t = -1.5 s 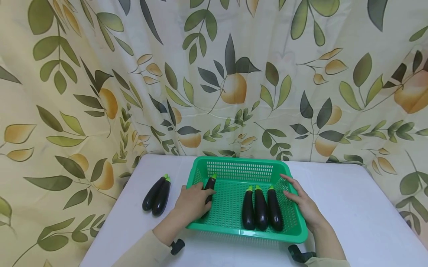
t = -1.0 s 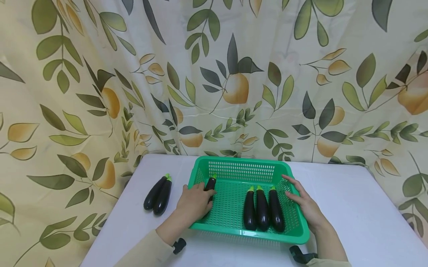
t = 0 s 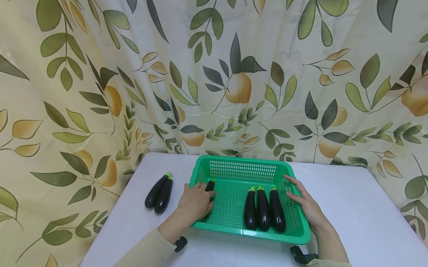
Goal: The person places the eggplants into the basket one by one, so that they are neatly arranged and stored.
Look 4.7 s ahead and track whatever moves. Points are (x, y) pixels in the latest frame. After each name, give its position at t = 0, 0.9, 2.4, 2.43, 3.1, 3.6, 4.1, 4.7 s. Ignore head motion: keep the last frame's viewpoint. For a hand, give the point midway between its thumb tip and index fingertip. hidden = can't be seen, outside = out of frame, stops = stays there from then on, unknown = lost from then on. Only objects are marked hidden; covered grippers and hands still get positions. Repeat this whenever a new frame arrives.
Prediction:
left hand: (222, 197) (224, 196) (216, 181) (215, 181) (197, 176) (187, 178) (180, 181) (178, 187)

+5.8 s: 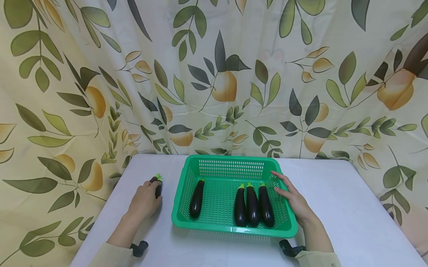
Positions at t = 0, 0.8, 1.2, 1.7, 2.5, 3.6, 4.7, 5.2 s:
dark purple eggplant: (155, 197) (156, 198) (157, 197) (158, 196) (161, 194) (162, 188) (163, 183) (166, 182)
left hand: (168, 190) (168, 191) (169, 193) (170, 195) (173, 190) (175, 184) (176, 177) (179, 176)

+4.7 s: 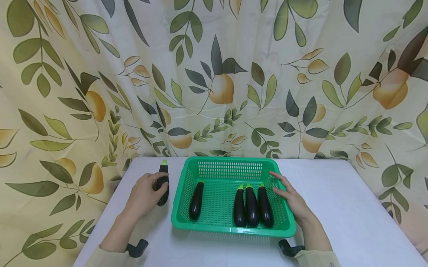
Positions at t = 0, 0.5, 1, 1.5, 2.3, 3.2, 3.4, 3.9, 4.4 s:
dark purple eggplant: (163, 185) (165, 183) (171, 183) (176, 184) (184, 186) (192, 187) (193, 188) (197, 191) (201, 194)
left hand: (175, 179) (178, 178) (184, 178) (190, 179) (198, 181) (206, 185) (207, 186) (211, 187) (215, 190)

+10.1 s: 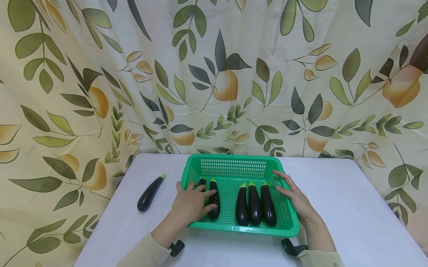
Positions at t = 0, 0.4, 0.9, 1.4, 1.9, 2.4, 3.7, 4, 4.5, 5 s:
left hand: (224, 197) (224, 197) (223, 194) (217, 186) (211, 182) (203, 176) (183, 176) (178, 178) (171, 181) (165, 183)

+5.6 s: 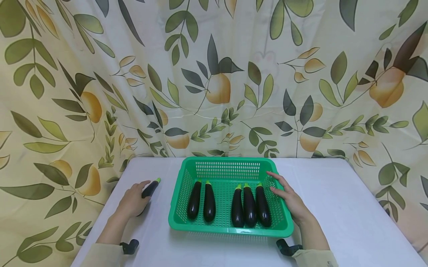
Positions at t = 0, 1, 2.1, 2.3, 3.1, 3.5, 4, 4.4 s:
dark purple eggplant: (145, 197) (145, 197) (147, 194) (147, 194) (149, 193) (151, 190) (152, 188) (154, 185)
left hand: (158, 189) (157, 190) (160, 190) (160, 190) (162, 188) (163, 185) (165, 183) (167, 179)

